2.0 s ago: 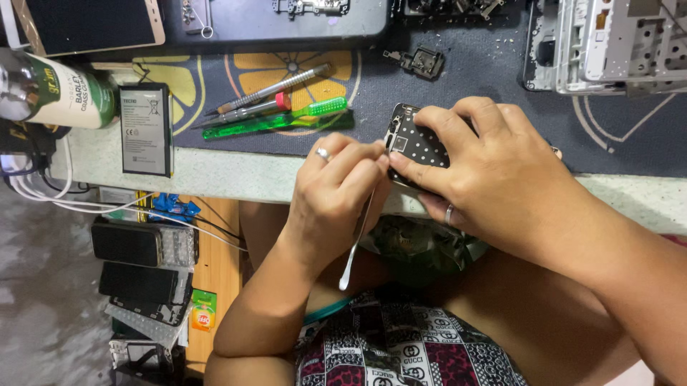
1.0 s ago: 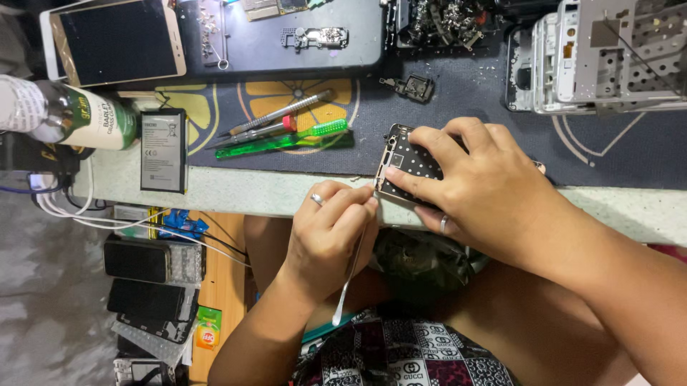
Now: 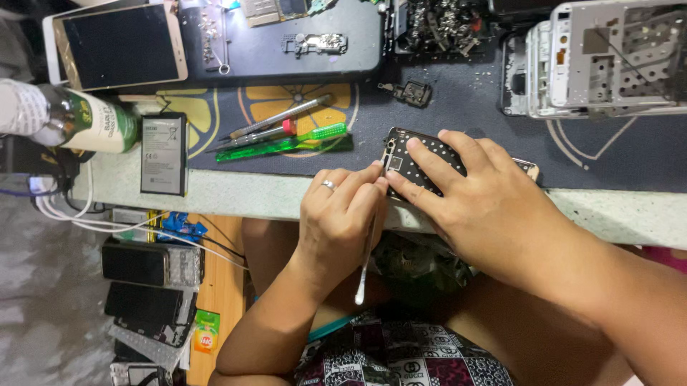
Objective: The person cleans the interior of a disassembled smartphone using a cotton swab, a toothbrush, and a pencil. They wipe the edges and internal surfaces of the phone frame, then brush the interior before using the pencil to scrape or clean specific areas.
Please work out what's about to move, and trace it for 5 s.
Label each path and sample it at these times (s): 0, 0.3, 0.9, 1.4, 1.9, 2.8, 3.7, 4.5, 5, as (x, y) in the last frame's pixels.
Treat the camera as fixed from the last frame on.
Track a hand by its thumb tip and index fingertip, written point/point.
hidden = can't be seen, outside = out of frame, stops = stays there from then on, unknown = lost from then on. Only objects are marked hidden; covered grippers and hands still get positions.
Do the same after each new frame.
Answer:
thin metal pry tool: (370, 234) (371, 229) (369, 220) (364, 226) (360, 227) (358, 218) (352, 215) (354, 217) (357, 218)
left hand: (381, 189)/(381, 182) (384, 179)/(381, 179) stops

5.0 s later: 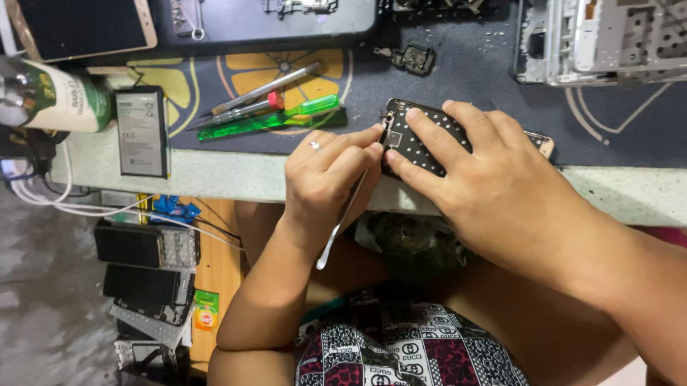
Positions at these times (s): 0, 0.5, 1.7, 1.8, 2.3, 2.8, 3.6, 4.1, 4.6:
thin metal pry tool: (352, 197) (351, 198) (312, 231) (286, 233) (350, 241) (352, 236) (259, 222) (350, 195) (356, 203)
gold phone frame with black perforated plate: (464, 148) (463, 147) (460, 156) (463, 162) (467, 160) (470, 159) (456, 146) (465, 145) (465, 145)
left hand: (379, 149)/(367, 160) (380, 146)/(370, 157) (343, 171)/(334, 177) (318, 167)/(304, 180) (364, 194)/(383, 162) (364, 199)/(385, 174) (281, 210)/(310, 142) (380, 147)/(386, 124) (374, 167)/(383, 145)
right hand: (445, 188)/(396, 149) (448, 189)/(396, 147) (437, 203)/(412, 162) (425, 202)/(419, 167) (395, 122)/(396, 108) (397, 117)/(407, 110) (413, 200)/(414, 162) (437, 195)/(408, 153) (442, 189)/(405, 144)

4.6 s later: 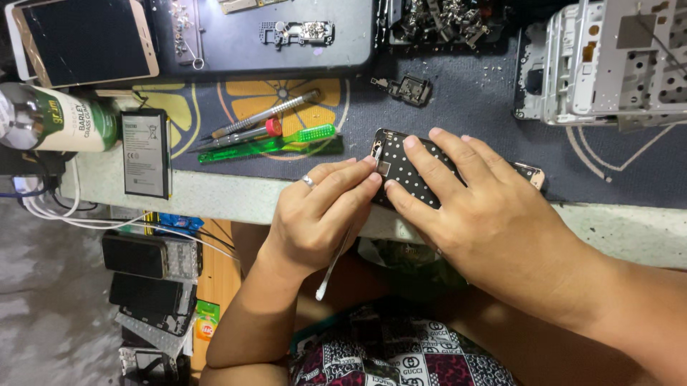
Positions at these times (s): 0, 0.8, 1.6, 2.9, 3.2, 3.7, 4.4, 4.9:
thin metal pry tool: (347, 231) (344, 235) (344, 225) (337, 225) (341, 215) (339, 212) (336, 219) (335, 213)
left hand: (366, 194)/(374, 174) (366, 192)/(373, 177) (365, 185)/(374, 170) (368, 183)/(371, 175) (369, 178)/(371, 168) (369, 171)/(368, 164) (367, 178)/(370, 173) (368, 171)/(369, 166)

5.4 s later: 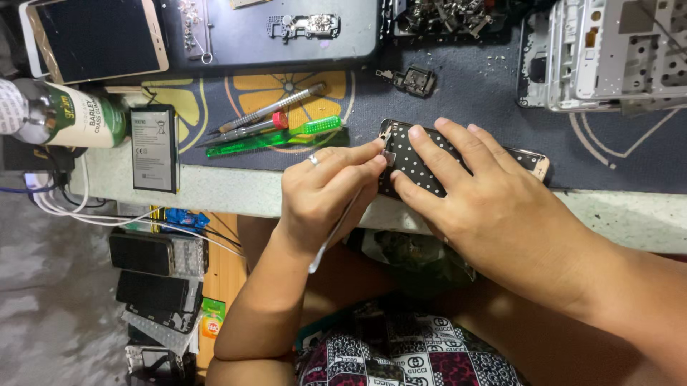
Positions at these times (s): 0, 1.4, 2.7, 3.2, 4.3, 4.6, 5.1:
left hand: (381, 166)/(383, 157) (375, 163)/(376, 154) (376, 167)/(371, 165) (373, 171)/(372, 161) (377, 163)/(371, 165) (379, 167)/(378, 159) (381, 161)/(377, 163)

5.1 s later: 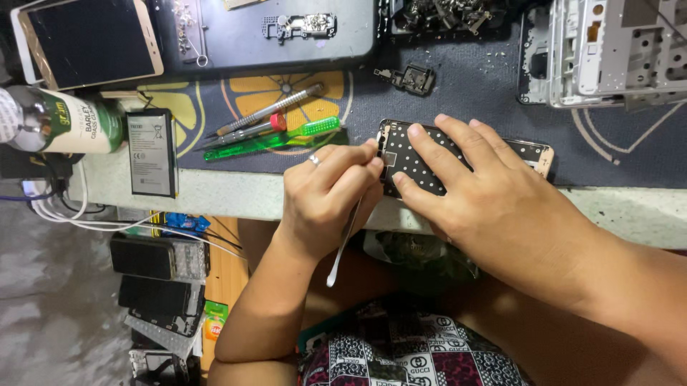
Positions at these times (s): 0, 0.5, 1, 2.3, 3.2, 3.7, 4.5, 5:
thin metal pry tool: (354, 214) (353, 214) (360, 211) (356, 241) (363, 238) (364, 246) (330, 231) (339, 229)
left hand: (380, 162)/(376, 164) (380, 168)/(375, 167) (384, 160)/(374, 167) (374, 195)/(372, 186) (375, 193)/(374, 180) (377, 197)/(374, 192) (359, 187)/(358, 185) (363, 185)/(359, 186)
right hand: (442, 210)/(405, 166) (442, 212)/(404, 166) (442, 212)/(403, 164) (450, 228)/(427, 202) (441, 233)/(424, 204) (445, 232)/(422, 203) stops

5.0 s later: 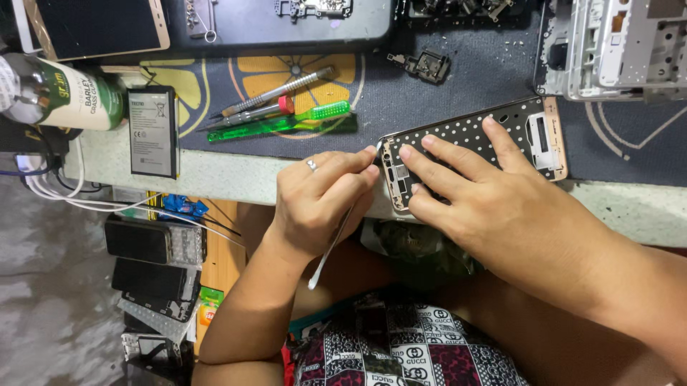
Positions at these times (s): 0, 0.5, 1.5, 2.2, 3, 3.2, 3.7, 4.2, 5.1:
thin metal pry tool: (347, 216) (312, 188) (320, 198) (304, 200) (302, 201) (309, 204) (335, 223) stops
gold phone frame with black perforated plate: (473, 154) (477, 162) (496, 162) (470, 182) (468, 186) (468, 186) (468, 177) stops
left hand: (373, 172)/(369, 173) (364, 175)/(357, 160) (374, 177)/(363, 162) (355, 176)/(342, 165) (353, 177)/(340, 163) (360, 185)/(348, 172) (361, 195)/(372, 181) (366, 192)/(371, 179) (369, 191)/(373, 184)
right hand: (454, 219)/(428, 190) (450, 218)/(419, 189) (395, 163)/(422, 167) (409, 160)/(408, 158) (416, 236)/(426, 222) (399, 302)/(409, 273) (419, 222)/(404, 161) (421, 219)/(403, 163) (423, 217)/(403, 164)

